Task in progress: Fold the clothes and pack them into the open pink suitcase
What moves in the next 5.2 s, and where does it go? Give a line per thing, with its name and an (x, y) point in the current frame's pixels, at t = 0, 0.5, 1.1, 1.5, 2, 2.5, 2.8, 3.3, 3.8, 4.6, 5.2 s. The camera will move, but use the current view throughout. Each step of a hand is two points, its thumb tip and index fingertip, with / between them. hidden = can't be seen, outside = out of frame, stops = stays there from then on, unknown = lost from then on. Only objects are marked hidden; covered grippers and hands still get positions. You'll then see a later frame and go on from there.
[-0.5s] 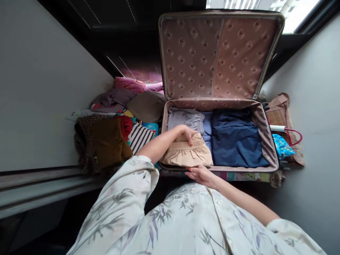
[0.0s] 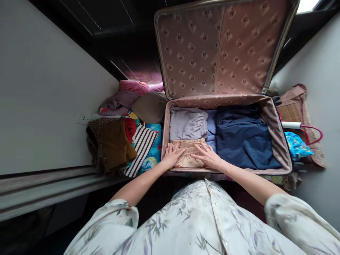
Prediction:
bright blue patterned underwear: (297, 145) (297, 145) (297, 141) (296, 138) (271, 117) (210, 117) (209, 114) (209, 114) (211, 117) stops
white underwear with blue waistband: hidden hidden hidden hidden hidden (288, 140) (288, 140) (288, 140) (284, 137) (257, 133) (209, 134)
left hand: (178, 167)/(184, 149) (182, 157)/(184, 146) (189, 149)/(190, 137) (192, 152)/(189, 138) (191, 151)/(191, 137) (191, 152)/(191, 138) (191, 152)/(191, 138) (188, 150)/(189, 138) (192, 152)/(191, 135) (191, 151)/(191, 137) (194, 153)/(190, 137)

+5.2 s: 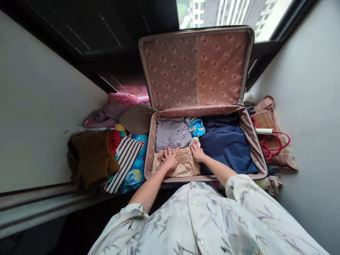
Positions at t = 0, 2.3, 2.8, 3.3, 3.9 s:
red underwear: hidden hidden (308, 202) (199, 162) (201, 149)
light blue underwear: hidden hidden (327, 191) (199, 150) (181, 154)
left hand: (180, 164)/(176, 148) (177, 160)/(175, 149) (180, 159)/(179, 148) (188, 146)/(199, 146) (172, 157)/(176, 155)

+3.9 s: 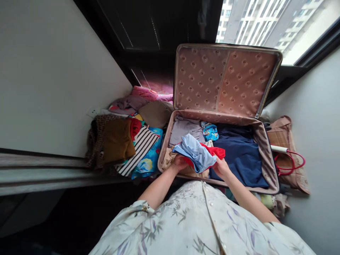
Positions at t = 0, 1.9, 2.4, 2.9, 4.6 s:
red underwear: (214, 152) (187, 144) (194, 142) stops
light blue underwear: (194, 152) (164, 156) (178, 149) (184, 149) (185, 151)
hair dryer with red cord: (278, 149) (278, 149) (278, 149) (281, 147) (212, 139)
left hand: (186, 153)/(190, 152) (155, 155)/(158, 148) (176, 147)/(175, 143) (181, 147)/(173, 143) (184, 151)/(181, 147)
right hand: (212, 154)/(210, 152) (194, 153)/(196, 142) (261, 145)/(266, 140) (269, 145)/(267, 144) (221, 146)/(219, 144)

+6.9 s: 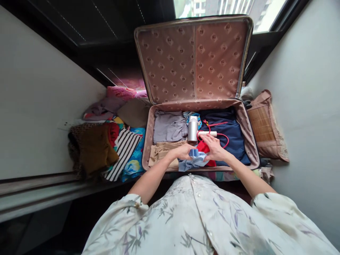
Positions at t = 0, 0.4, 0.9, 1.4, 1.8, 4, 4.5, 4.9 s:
light blue underwear: (190, 160) (194, 155) (197, 157) stops
left hand: (191, 160)/(192, 157) (193, 155)/(194, 138) (192, 167)/(200, 161) (192, 166)/(198, 152) (191, 160)/(192, 152) unknown
right hand: (203, 159)/(199, 140) (210, 151)/(210, 142) (209, 163)/(199, 156) (207, 163)/(198, 155) (208, 161)/(199, 155) (165, 161)/(167, 158) (170, 167)/(171, 163) (171, 169)/(172, 165)

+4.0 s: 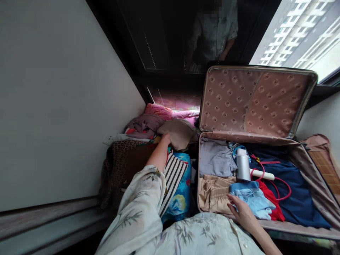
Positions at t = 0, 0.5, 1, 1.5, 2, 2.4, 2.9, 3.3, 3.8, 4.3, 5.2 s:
folded beige garment: (177, 132) (177, 132) (178, 129) (178, 124) (203, 147) (234, 177) (229, 186) (225, 184) (222, 185) stops
folded beige trousers: hidden hidden hidden (184, 134) (184, 134) (184, 134) (184, 134) (184, 134) (184, 134) (184, 134) (179, 129)
right hand: (229, 204)/(224, 197) (232, 212)/(228, 205) (232, 214)/(228, 207) (233, 204)/(229, 198) (259, 181)/(229, 167) (246, 179)/(242, 173) (239, 187)/(234, 179) (230, 193)/(228, 177) (215, 198)/(210, 181) (209, 199)/(205, 183) (208, 202)/(205, 185)

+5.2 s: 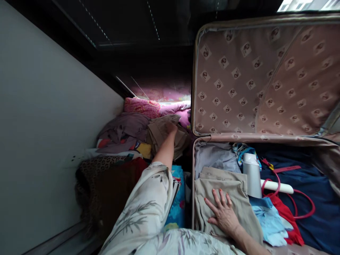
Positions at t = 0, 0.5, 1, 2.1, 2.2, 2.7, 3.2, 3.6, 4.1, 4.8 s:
folded beige trousers: (167, 135) (155, 142) (240, 234) (225, 166) (224, 169) (223, 163) (226, 162) (255, 201) (225, 169) (225, 169)
left hand: (174, 123)/(175, 124) (136, 128)/(141, 126) (227, 190)/(226, 188) (226, 196)/(219, 173) (222, 201)/(219, 179) (204, 171)/(205, 164) (213, 177)/(215, 162) (225, 194)/(227, 190) (228, 194)/(228, 175) (226, 198)/(220, 175)
right hand: (210, 218)/(205, 199) (210, 217)/(205, 198) (256, 207)/(236, 185) (221, 184)/(220, 172) (219, 190)/(217, 177) (227, 182)/(220, 169) (231, 167)/(225, 162) (247, 156)/(246, 159) (221, 149)/(217, 145) (223, 172)/(224, 160)

